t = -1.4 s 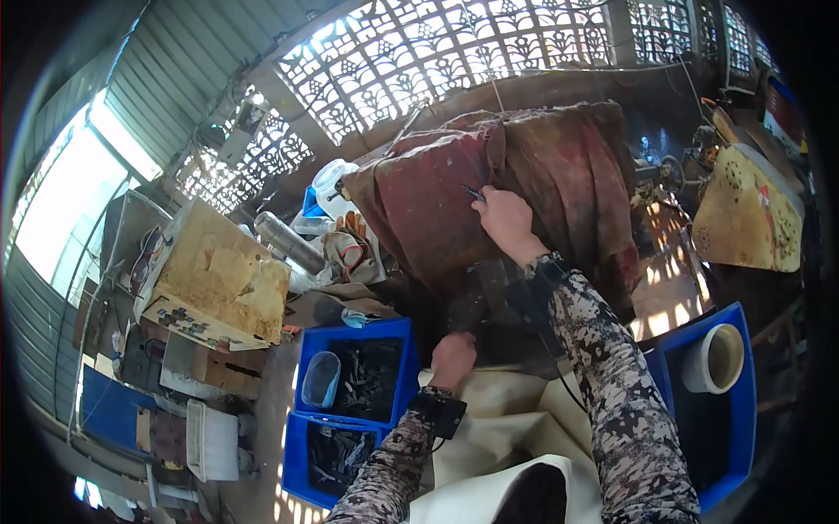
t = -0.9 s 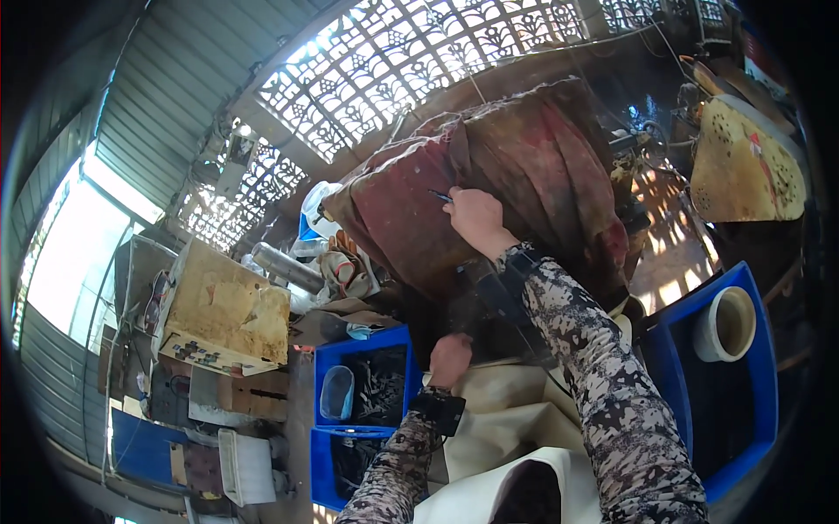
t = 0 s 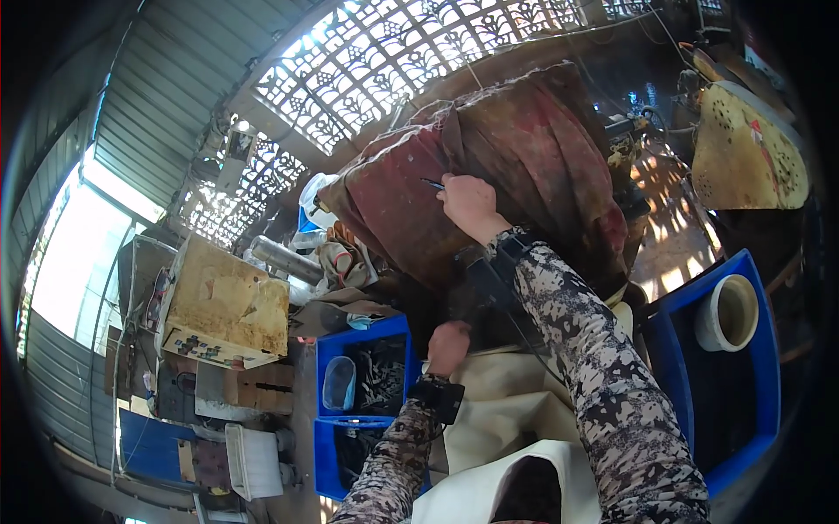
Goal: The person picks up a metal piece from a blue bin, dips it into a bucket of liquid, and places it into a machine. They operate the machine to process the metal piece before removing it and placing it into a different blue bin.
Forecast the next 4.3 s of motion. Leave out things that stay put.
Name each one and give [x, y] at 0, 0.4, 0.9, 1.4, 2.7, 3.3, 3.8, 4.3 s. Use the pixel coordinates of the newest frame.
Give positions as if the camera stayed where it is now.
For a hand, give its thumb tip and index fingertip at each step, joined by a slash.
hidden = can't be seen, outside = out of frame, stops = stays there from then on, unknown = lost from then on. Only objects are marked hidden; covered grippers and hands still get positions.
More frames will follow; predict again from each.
dark slender metal piece: [434, 185] [451, 203] [512, 379] [529, 361] [529, 311] [530, 387] [526, 391] [526, 393]
dark slender metal piece: hidden hidden hidden hidden [476, 279] [502, 292] stops
dark machine lever with clamp: hidden hidden [513, 359] [500, 367] [500, 367] [494, 363] stops
left hand: [462, 330]/[468, 329] [457, 322]/[463, 314] [460, 311]/[464, 293] [472, 309]/[472, 311] [459, 300]/[460, 279] [482, 305]/[497, 290] [481, 304]/[498, 290] [474, 307]/[490, 294]
right hand: [443, 196]/[449, 192] [449, 219]/[460, 213] [521, 381]/[521, 369] [527, 383]/[524, 365] [529, 336]/[524, 330] [524, 404]/[523, 382] [528, 401]/[523, 385] [536, 397]/[524, 382]

